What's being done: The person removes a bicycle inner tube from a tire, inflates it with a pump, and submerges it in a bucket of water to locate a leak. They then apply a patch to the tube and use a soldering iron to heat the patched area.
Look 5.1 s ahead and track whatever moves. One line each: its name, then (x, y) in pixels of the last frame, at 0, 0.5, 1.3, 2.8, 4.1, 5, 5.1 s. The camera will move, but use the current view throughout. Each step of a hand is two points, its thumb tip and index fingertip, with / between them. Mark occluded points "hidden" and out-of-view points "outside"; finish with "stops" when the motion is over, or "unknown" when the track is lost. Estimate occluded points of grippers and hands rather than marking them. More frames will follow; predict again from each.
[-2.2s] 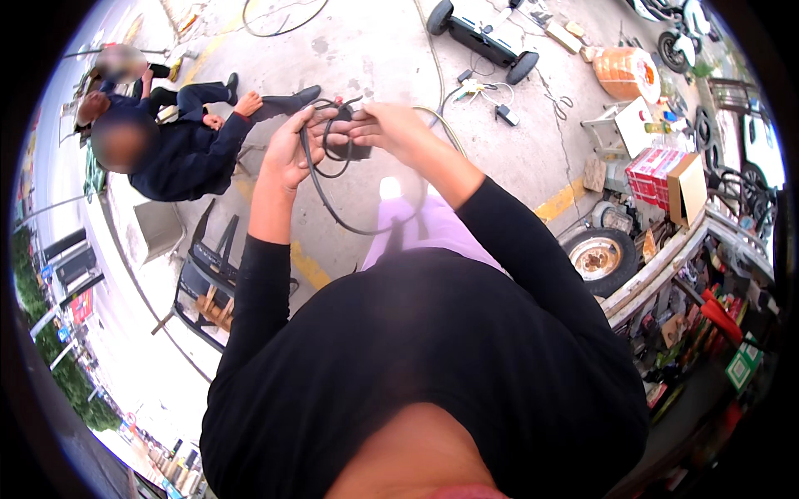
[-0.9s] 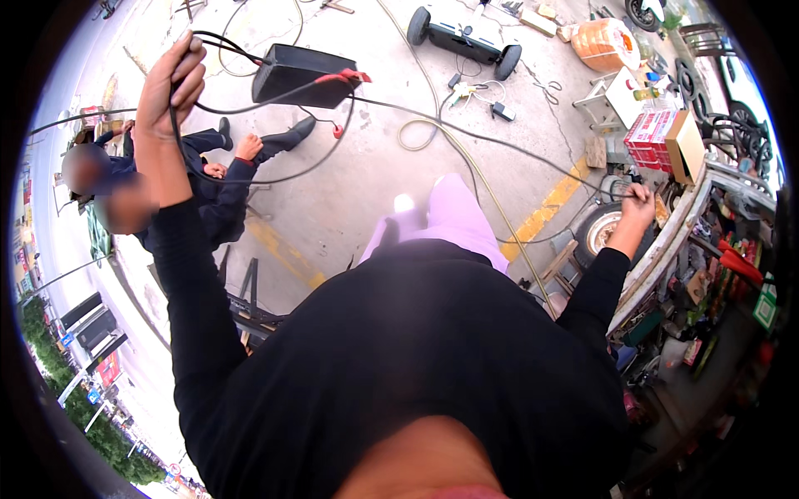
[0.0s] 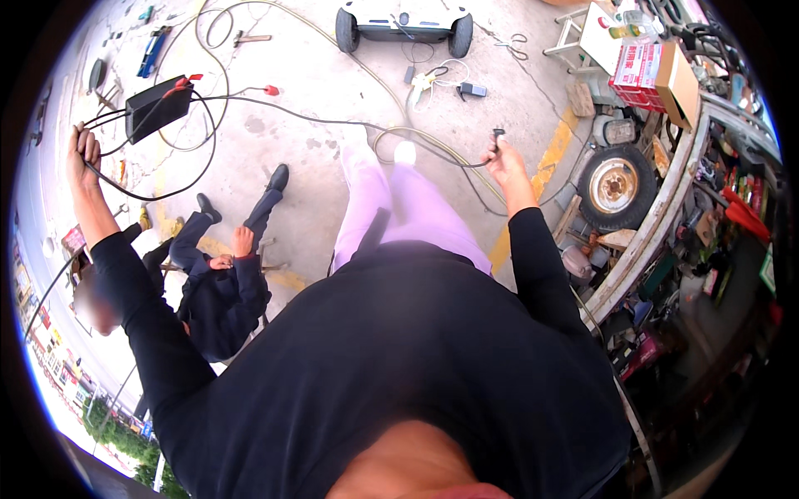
black power adapter brick with cables: (159, 107) (188, 46) (291, 81) (376, 97) stops
red corded rotary grinder: (271, 90) (278, 26) (317, 11) (331, 30) hidden hidden hidden
left hand: (76, 127)/(83, 126) (123, 55)/(131, 56) (234, 81)/(245, 82) (388, 146)/(385, 154) (418, 97)/(413, 93) (422, 86)/(425, 90) (421, 86)/(424, 89)
right hand: (499, 136)/(491, 137) (458, 120)/(451, 121) (440, 116)/(437, 120) (407, 139)/(404, 143) (409, 113)/(413, 114) (416, 102)/(418, 109) (418, 102)/(419, 109)

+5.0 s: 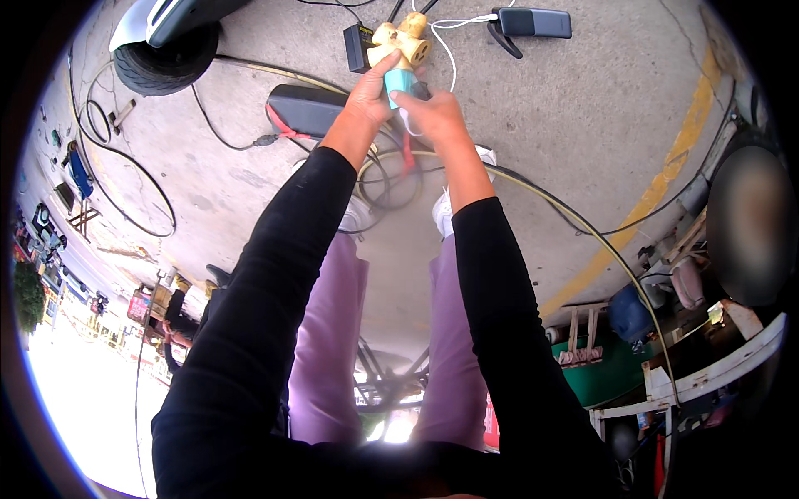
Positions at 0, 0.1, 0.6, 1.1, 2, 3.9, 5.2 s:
black power adapter brick with cables: (306, 110) (306, 110) (306, 110) (306, 110) (306, 110) (306, 110) (143, 400)
red corded rotary grinder: hidden hidden hidden hidden hidden (98, 147) (120, 399)
yellow multi-outlet socket: (399, 44) (399, 43) (408, 52) (383, 30) (383, 31) (418, 38) (418, 38)
teal USB charger: (399, 85) (400, 85) (409, 94) (452, 78) stops
small black plug adapter: (358, 49) (356, 49) (366, 56) (338, 43) (338, 44) (398, 28) (398, 28)
left hand: (395, 49)/(409, 49) (392, 51)/(406, 49) (401, 59)/(408, 59) (367, 34)/(379, 35) (366, 39)/(379, 36) (140, 331)/(137, 318) (159, 488)/(165, 492)
right hand: (395, 99)/(410, 104) (399, 100)/(412, 103) (409, 110)/(418, 114) (442, 88)/(468, 81) (401, 76)/(402, 82) (414, 274)/(418, 250) unknown

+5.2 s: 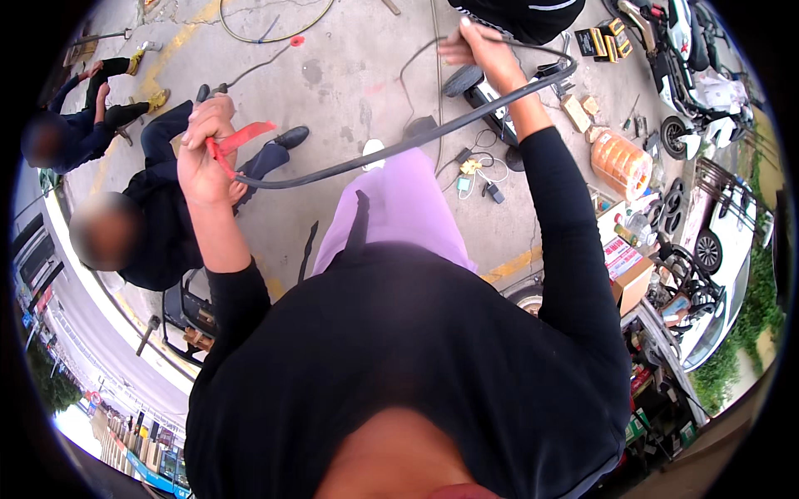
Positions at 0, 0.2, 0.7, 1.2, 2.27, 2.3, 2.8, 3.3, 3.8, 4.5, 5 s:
black power adapter brick with cables: (421, 128) (413, 107) (401, 13) hidden hidden hidden outside outside outside stops
red corded rotary grinder: (297, 41) (263, 36) (271, 60) outside hidden hidden hidden hidden hidden hidden hidden
left hand: (197, 100)/(192, 116) (163, 106)/(164, 112) (140, 40)/(138, 46) unknown
right hand: (462, 22)/(451, 40) outside outside unknown

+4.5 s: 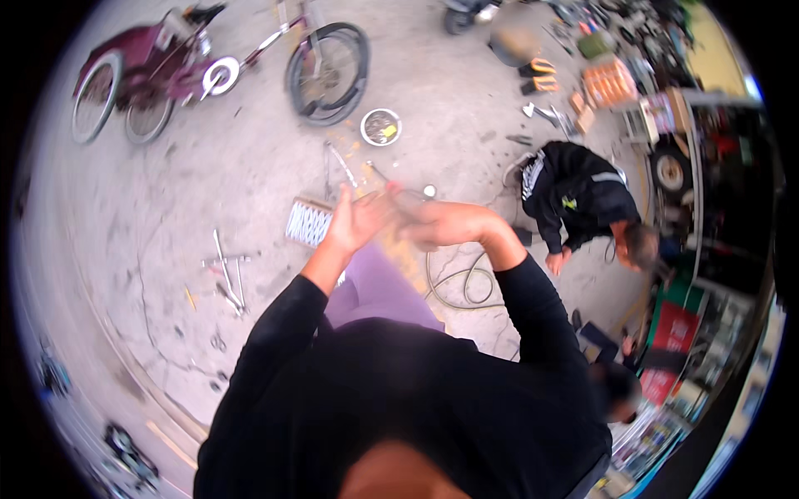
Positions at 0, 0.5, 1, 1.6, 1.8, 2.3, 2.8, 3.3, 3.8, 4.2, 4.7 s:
red corded rotary grinder: (391, 187) (318, 170) (281, 109) (298, 93) (313, 126) (311, 148) (317, 113) (330, 128) (344, 125) (366, 138) (383, 137)
folding stool with blue-white straps: (310, 222) (310, 222) (310, 222) (310, 222) (310, 222) (306, 223) (297, 228) (302, 200) hidden hidden hidden
left hand: (346, 185)/(380, 194) (264, 155)/(289, 173) (239, 115)/(264, 116) (288, 98)/(302, 101) (308, 129)/(319, 130) (315, 152)/(317, 150) (319, 118)/(319, 118) (335, 136)/(337, 131) (351, 137)/(354, 131) (353, 147)/(362, 141) (371, 68)/(364, 66)
right hand: (401, 229)/(401, 230) (395, 262)/(393, 259) (417, 267)/(412, 264) (504, 211)/(503, 211) (501, 185)/(501, 183) (309, 214)/(311, 217) (294, 220)/(297, 224) (299, 194)/(302, 197) (347, 144)/(355, 146) (360, 138)/(366, 133) (376, 133)/(379, 134)

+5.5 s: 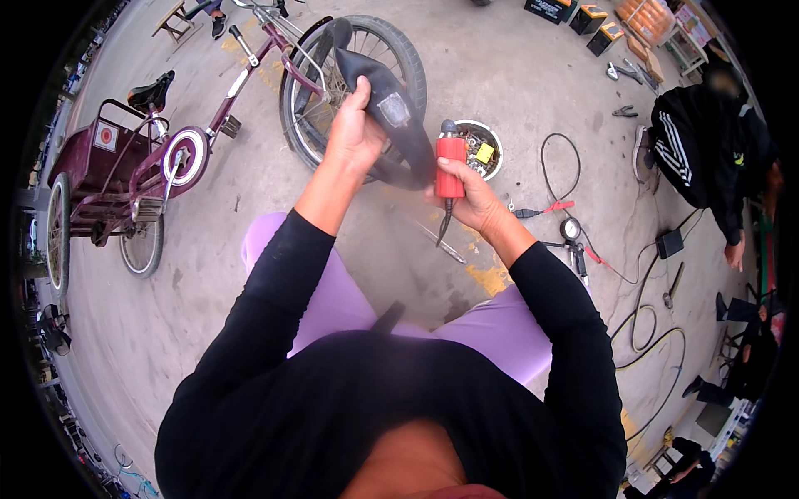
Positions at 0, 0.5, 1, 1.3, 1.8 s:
red corded rotary grinder: (451, 166) (496, 129) (488, 118) (500, 153) (492, 130)
black bicycle inner tube: (393, 115) (418, 167) (446, 173) (441, 166) (455, 172)
left hand: (364, 78)/(389, 79) (408, 188)/(411, 209) (435, 194)/(434, 179) (446, 173)/(447, 171) (454, 167)/(456, 170)
right hand: (447, 156)/(440, 156) (479, 139)/(485, 131) (478, 134)/(484, 125) (488, 149)/(481, 139) (478, 128)/(474, 132)

